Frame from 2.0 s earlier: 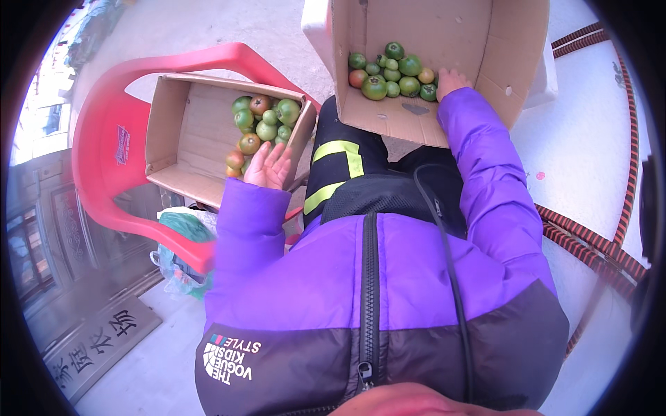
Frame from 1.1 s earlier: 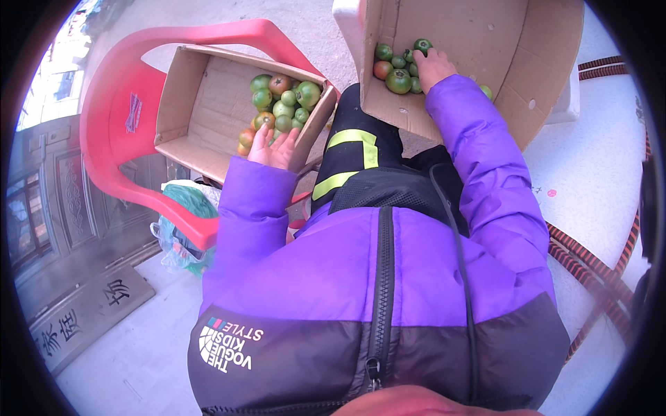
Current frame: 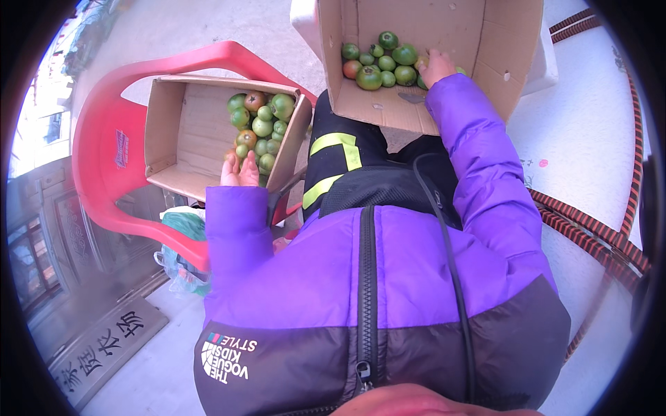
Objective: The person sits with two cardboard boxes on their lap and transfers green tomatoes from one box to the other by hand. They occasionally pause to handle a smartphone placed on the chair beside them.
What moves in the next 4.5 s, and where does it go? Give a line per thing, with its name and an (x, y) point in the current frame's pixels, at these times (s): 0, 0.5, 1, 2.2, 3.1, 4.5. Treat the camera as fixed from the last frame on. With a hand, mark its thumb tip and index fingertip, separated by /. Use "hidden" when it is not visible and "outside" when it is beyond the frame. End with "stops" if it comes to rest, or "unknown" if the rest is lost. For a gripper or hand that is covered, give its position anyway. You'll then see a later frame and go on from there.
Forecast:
yellowish tomato: (423, 63) (431, 62) (306, 156) hidden hidden hidden
left hand: (231, 153)/(240, 149) (246, 154)/(253, 149) (290, 146)/(312, 135) (281, 144)/(289, 135) (241, 148)/(252, 143) (266, 153)/(274, 146)
right hand: (421, 65)/(428, 55) (425, 66)/(435, 52) (358, 117)/(351, 94) (399, 91)/(407, 74) (416, 91)/(424, 77) (419, 80)/(436, 68)

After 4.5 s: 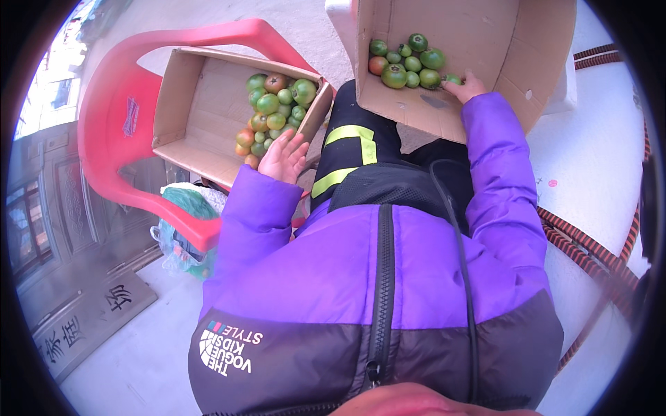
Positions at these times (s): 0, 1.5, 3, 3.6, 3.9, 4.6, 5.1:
large green tomato: (394, 76) (389, 75) (243, 131) hidden hidden hidden hidden
large green tomato: (433, 59) (433, 59) (419, 91) hidden hidden hidden hidden
green tomato: (430, 78) (430, 78) (430, 78) hidden hidden (336, 134) hidden
green tomato: hidden hidden hidden hidden hidden (480, 97) (436, 96)
left hand: (281, 137)/(290, 131) (265, 137)/(286, 133) (283, 131)/(304, 125) (241, 137)/(260, 136) (252, 143)/(261, 144) (301, 126)/(332, 123) (242, 141)/(262, 138)
right hand: (441, 85)/(458, 76) (385, 85)/(395, 67) (413, 107)/(424, 84) (445, 88)/(450, 70) (453, 94)/(455, 80) (362, 124)/(356, 102) (476, 89)/(477, 83)

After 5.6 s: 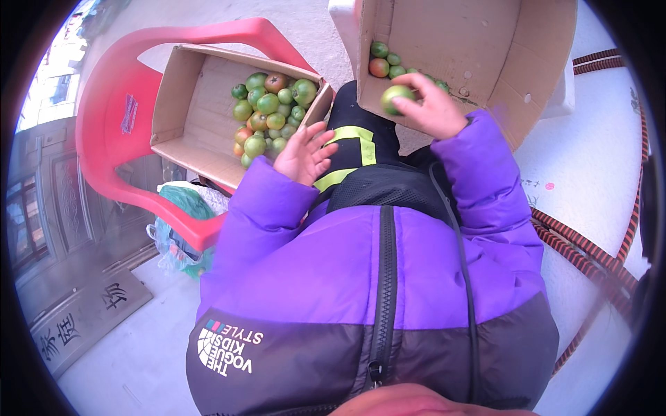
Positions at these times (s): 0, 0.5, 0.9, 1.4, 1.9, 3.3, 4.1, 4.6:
red-orange tomato: (379, 68) (379, 68) (379, 68) (379, 68) (379, 68) (410, 76) (331, 158) (331, 161)
green tomato: (399, 100) (245, 125) hidden hidden hidden hidden hidden hidden
green tomato: (424, 82) (424, 82) (427, 82) (338, 150) hidden hidden hidden hidden
small green tomato: (442, 87) (441, 85) (415, 100) (357, 137) (353, 138) hidden hidden hidden
left hand: (298, 128)/(322, 126) (231, 136)/(255, 131) (252, 135)/(275, 130) (330, 141)/(352, 134) (265, 128)/(290, 123) (288, 133)/(310, 128) (284, 134)/(319, 133) (267, 132)/(303, 127)
right hand: (399, 102)/(398, 86) (433, 85)/(441, 74) (421, 87)/(437, 76) (352, 162)/(350, 131) (353, 148)/(345, 123) (413, 91)/(409, 72) (340, 181)/(320, 147) (341, 181)/(322, 144)

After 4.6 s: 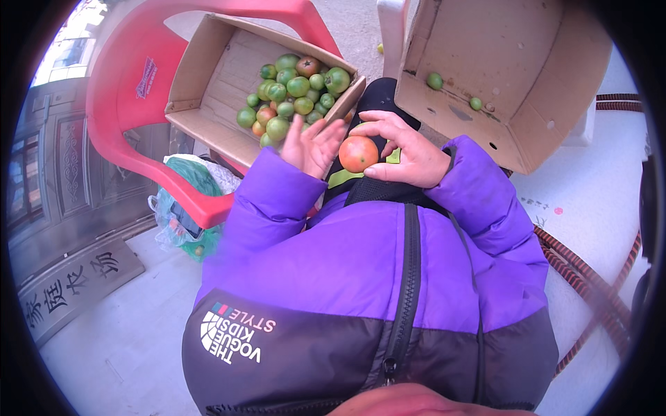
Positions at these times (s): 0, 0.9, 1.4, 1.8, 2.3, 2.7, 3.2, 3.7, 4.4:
red-orange tomato: (358, 154) (310, 65) stops
green tomato: (435, 80) (436, 82) (383, 121) (272, 110) hidden hidden hidden hidden hidden
tiny green tomato: (476, 103) (476, 103) (476, 103) (471, 92) (466, 81) (361, 129) (464, 97) (447, 88) (447, 88)
green tomato: hidden hidden hidden hidden hidden hidden (277, 93) (323, 102) (402, 127)
left hand: (295, 115)/(332, 116) (279, 117)/(299, 112) (331, 118)/(357, 118) (258, 120)/(278, 117) (283, 120)/(294, 108) (354, 97)/(387, 89) (290, 90)/(280, 76) (305, 94)/(287, 78) (384, 140)/(373, 101)
right hand: (371, 176)/(356, 136) (435, 85)/(438, 74) (408, 120)/(401, 105) (464, 98)/(468, 89) (469, 79)/(466, 74) (371, 126)/(352, 118) (453, 91)/(456, 81) (448, 103)/(452, 91) (390, 126)/(388, 111)

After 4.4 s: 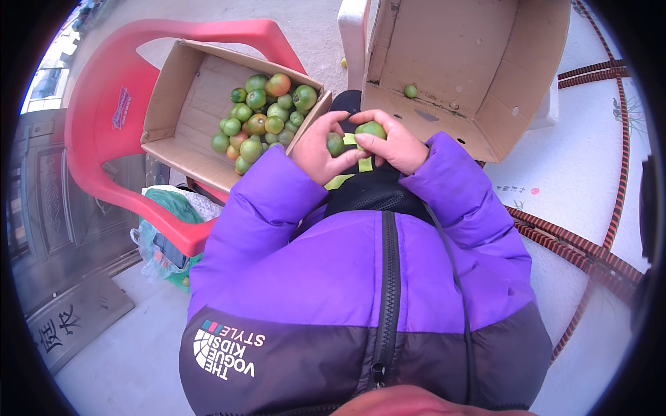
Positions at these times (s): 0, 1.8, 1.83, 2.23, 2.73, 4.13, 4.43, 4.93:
red-orange tomato: (278, 85) (379, 125) (383, 121) (399, 85) (399, 85) hidden hidden hidden
green tomato: (370, 134) (396, 88) (396, 88) (396, 88) (396, 88) hidden hidden hidden
dark green tomato: (333, 145) (376, 80) (376, 80) (376, 80) (376, 80) hidden hidden hidden
small green tomato: hidden hidden hidden hidden (362, 133) (459, 77) (455, 68) (452, 68)
left hand: (355, 149)/(340, 113) (334, 119)/(322, 101) (320, 104)/(308, 91) (288, 111)/(276, 94) (360, 149)/(356, 118) (176, 233)/(159, 245) (177, 256)/(171, 261) (194, 260)/(188, 261)
right hand: (359, 135)/(356, 121) (370, 131)/(370, 111) (373, 127)/(375, 107) (397, 109)/(410, 93) (363, 137)/(354, 121) (456, 77)/(460, 68) (453, 70)/(455, 58) (450, 72)/(452, 59)

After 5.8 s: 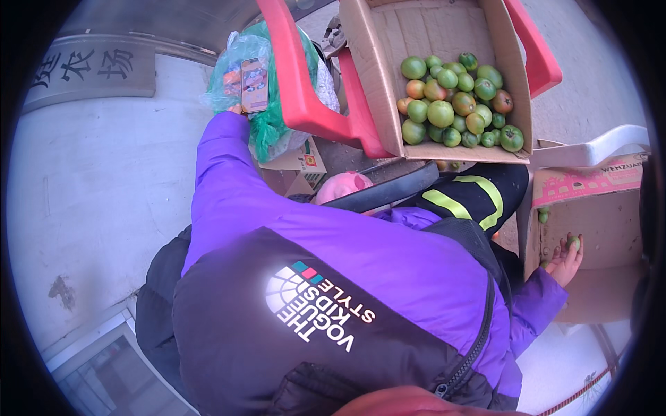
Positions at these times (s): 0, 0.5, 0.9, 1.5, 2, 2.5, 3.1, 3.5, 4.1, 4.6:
large green tomato: (440, 113) (440, 113) (440, 113) (481, 153) (518, 201) (546, 233) (544, 244) stops
left hand: (248, 115)/(243, 107) (257, 112)/(256, 108) (232, 70)/(236, 73) (445, 126)/(466, 111) (515, 227)/(551, 205) (446, 136)/(458, 110) (249, 65)/(243, 53) (252, 117)/(257, 97) (253, 94)/(253, 76) (249, 95)/(250, 76)
right hand: (571, 243)/(580, 237) (572, 245)/(581, 238) (574, 241)/(583, 238) (565, 247)/(572, 240) (536, 206)/(530, 174) (548, 235)/(562, 234) (559, 233)/(565, 227) stops

